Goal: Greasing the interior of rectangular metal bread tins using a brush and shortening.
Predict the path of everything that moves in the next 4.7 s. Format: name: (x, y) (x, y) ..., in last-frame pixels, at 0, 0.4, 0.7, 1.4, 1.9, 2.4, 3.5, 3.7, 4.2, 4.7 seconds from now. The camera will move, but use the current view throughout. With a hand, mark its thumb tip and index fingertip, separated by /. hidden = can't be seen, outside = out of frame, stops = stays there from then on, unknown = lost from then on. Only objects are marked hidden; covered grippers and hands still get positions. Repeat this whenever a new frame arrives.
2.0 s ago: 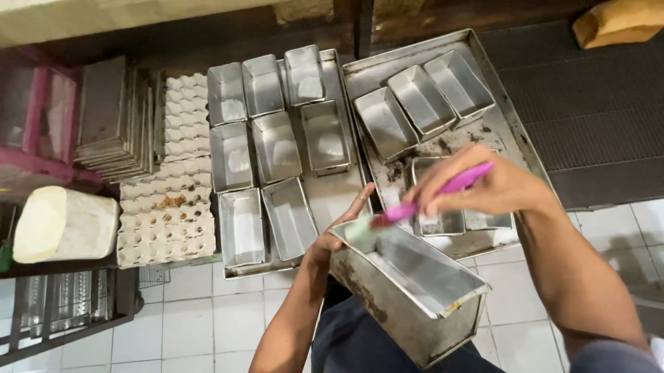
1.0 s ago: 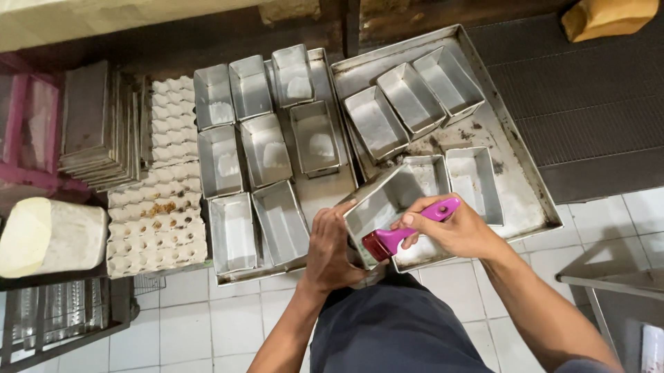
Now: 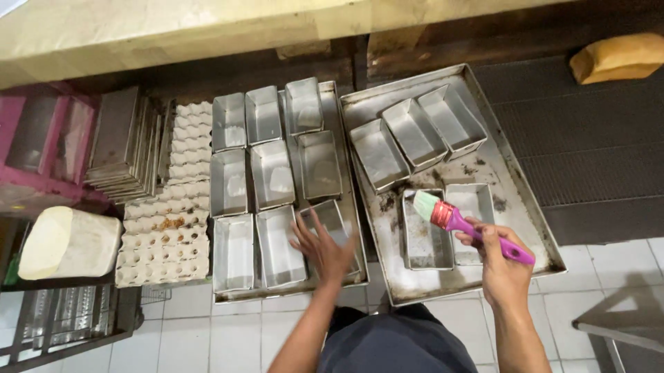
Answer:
pink-handled pastry brush: (467, 227) (484, 238) (499, 242) (442, 218) (426, 215) (434, 229) (478, 211) (449, 223) (445, 226) (425, 236)
rectangular metal bread tin: (330, 236) (314, 233) stops
rectangular metal bread tin: (320, 165) (320, 165) (322, 155) (375, 218) (383, 225) (397, 232) (402, 227) (397, 223) (393, 234) (404, 264)
left hand: (357, 231)/(310, 209) (353, 193)/(303, 165) (344, 173)/(294, 161) (377, 264)/(330, 221) (379, 274)/(338, 227) (388, 279)/(384, 249) (389, 271)/(385, 218) (387, 268)/(378, 210) (383, 276)/(348, 179) (376, 285)/(343, 181)
right hand: (490, 228)/(477, 228) (508, 241)/(494, 239) (529, 244)/(512, 242) (461, 216)/(450, 210) (422, 220)/(418, 217) (432, 212)/(435, 226) (481, 206)/(481, 206) (457, 216)/(457, 216) (441, 226)/(441, 218) (422, 248)/(418, 238)

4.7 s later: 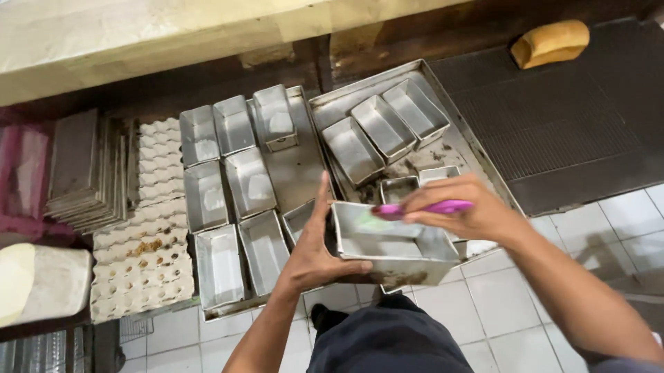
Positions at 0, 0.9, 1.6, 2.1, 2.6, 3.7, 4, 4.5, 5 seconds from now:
pink-handled pastry brush: (410, 210) (418, 203) (402, 232) (449, 216) (423, 224) (470, 196) (480, 204) (459, 201) (448, 206)
rectangular metal bread tin: (394, 242) (393, 293) (409, 249) (373, 212) (377, 198) (288, 161) stops
rectangular metal bread tin: (250, 182) (250, 182) (250, 182) (250, 182) (250, 182) (250, 182) (250, 182) (235, 165) (234, 175)
left hand: (371, 266)/(323, 170) (317, 247)/(366, 188) (370, 283)/(331, 172) (350, 256)/(348, 238) (358, 242)/(360, 243) (325, 175)/(288, 174) (285, 201)/(266, 194) (248, 174)/(238, 177) (246, 178)/(195, 201)
right hand: (409, 222)/(404, 213) (425, 229)/(418, 224) (401, 250)/(394, 243) (451, 235)/(444, 230) (429, 239)/(427, 242) (498, 194)/(479, 196) (507, 199)/(487, 206) (491, 200)/(473, 207) (487, 203)/(463, 205)

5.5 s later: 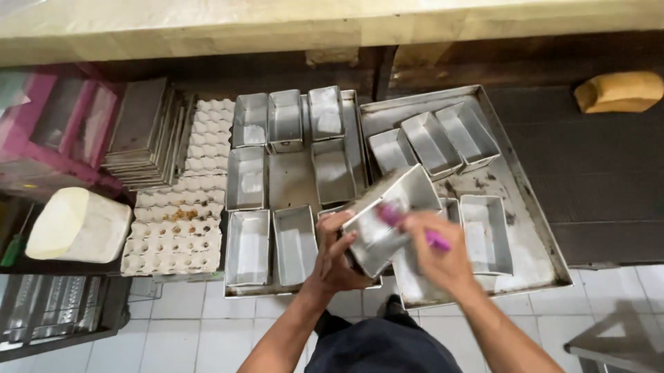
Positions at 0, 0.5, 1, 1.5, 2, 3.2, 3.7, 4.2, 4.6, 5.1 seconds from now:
pink-handled pastry brush: (410, 225) (386, 252) (397, 251) (481, 208) (455, 223) (423, 260) (450, 228) (413, 236) (420, 226) (429, 232)
rectangular metal bread tin: (389, 218) (412, 225) (392, 212) (379, 213) (398, 216) (428, 296) (416, 306) (430, 274) (415, 260) (407, 256)
left hand: (388, 260)/(352, 233) (391, 266)/(354, 213) (375, 253)/(363, 223) (371, 253)/(362, 203) (371, 257)/(366, 213) (373, 296)/(379, 176) (350, 272)/(379, 193) (394, 273)/(354, 178) (389, 272)/(339, 183) (387, 280)/(330, 178)
right hand: (409, 225)/(396, 228) (389, 245)/(384, 244) (403, 232)/(390, 245) (483, 201)/(475, 198) (457, 222)/(458, 215) (427, 288)/(419, 279) (452, 260)/(439, 250) (404, 248)/(399, 240) (418, 230)/(415, 222) (418, 239)/(418, 233)

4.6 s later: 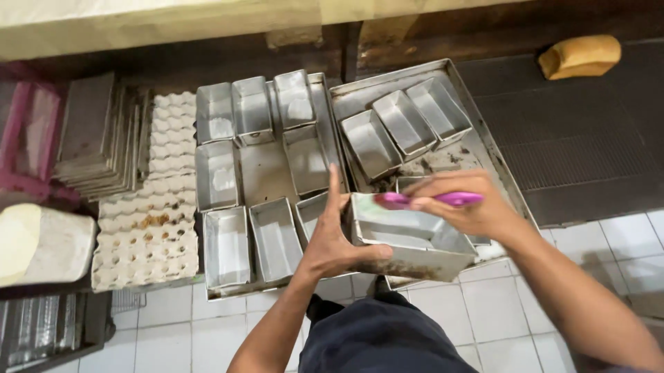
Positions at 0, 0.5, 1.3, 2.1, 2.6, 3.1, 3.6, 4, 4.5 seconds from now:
pink-handled pastry brush: (415, 202) (424, 207) (438, 193) (449, 219) (427, 217) (435, 206) (448, 193) (453, 187) (442, 193)
rectangular metal bread tin: (412, 237) (404, 234) (248, 160) (273, 158) stops
rectangular metal bread tin: (218, 175) (218, 175) (218, 175) (218, 175) (191, 153) (346, 192) (400, 204) (399, 197) (406, 197)
left hand: (388, 252)/(327, 165) (387, 260)/(318, 160) (273, 171)/(206, 158) (243, 190)/(180, 179) (200, 160)/(131, 170) (348, 238)/(293, 189) (386, 258)/(350, 201) (385, 247)/(372, 201) (392, 243)/(375, 196)
right hand: (414, 206)/(409, 198) (414, 216)/(413, 209) (482, 190)/(466, 199) (499, 223)/(470, 223) (472, 216)/(455, 222) (479, 195)/(450, 197) (440, 196)/(433, 195) (446, 183)/(448, 190) (442, 181)/(433, 182)

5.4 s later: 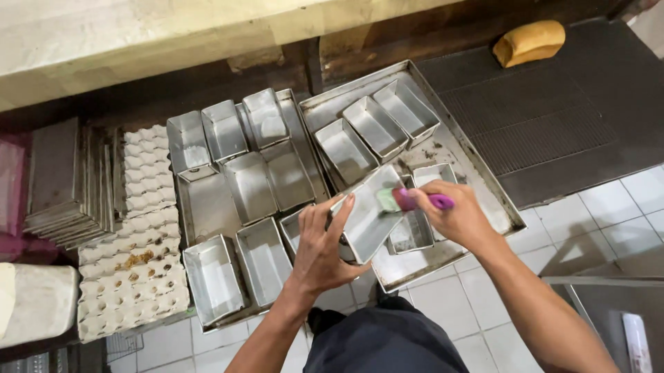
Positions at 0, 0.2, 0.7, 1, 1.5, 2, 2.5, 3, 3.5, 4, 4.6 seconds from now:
pink-handled pastry brush: (413, 199) (435, 200) (395, 223) (408, 217) (421, 222) (395, 233) (382, 233) (419, 222) (422, 238) (403, 240) (415, 193)
rectangular metal bread tin: (371, 213) (367, 213) (392, 239) (390, 246) (393, 252) (396, 300) (407, 302) (366, 227) (356, 215) (363, 207) (362, 208)
left hand: (368, 257)/(351, 200) (366, 254)/(344, 198) (371, 273)/(330, 179) (370, 273)/(325, 181) (365, 272)/(325, 182) (323, 260)/(362, 197) (340, 277)/(356, 196) (347, 274)/(336, 236) (339, 263)/(342, 264) (346, 249)/(351, 248) (349, 264)/(330, 221)
right hand: (414, 197)/(416, 197) (431, 194)/(430, 193) (399, 235)/(391, 224) (409, 228)/(400, 219) (415, 228)/(408, 219) (398, 246)/(387, 242) (385, 258)/(374, 252) (419, 240)/(415, 233) (425, 248)/(422, 249) (407, 255)/(406, 259) (412, 189)/(406, 192)

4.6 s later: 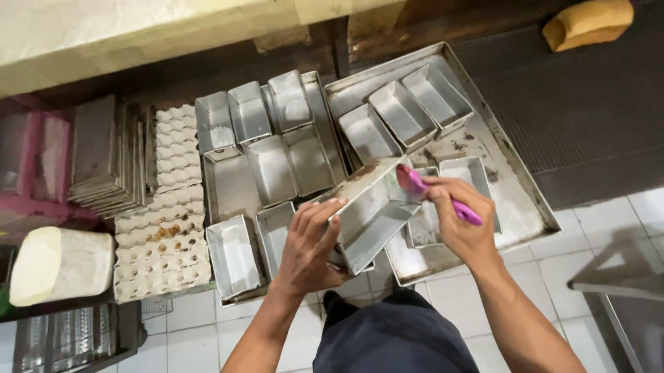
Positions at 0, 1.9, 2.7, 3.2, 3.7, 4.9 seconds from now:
pink-handled pastry brush: (436, 195) (419, 284) (416, 286) (402, 276) (424, 294) (523, 246)
rectangular metal bread tin: (373, 213) hidden (246, 177) (255, 181) stops
rectangular metal bread tin: (215, 123) (215, 123) (215, 123) (215, 123) (216, 102) (468, 213)
right hand: (433, 190)/(426, 192) (455, 286)/(432, 289) (458, 289)/(434, 293) (444, 273)/(421, 280) (473, 301)/(444, 301) (558, 248)/(528, 236)

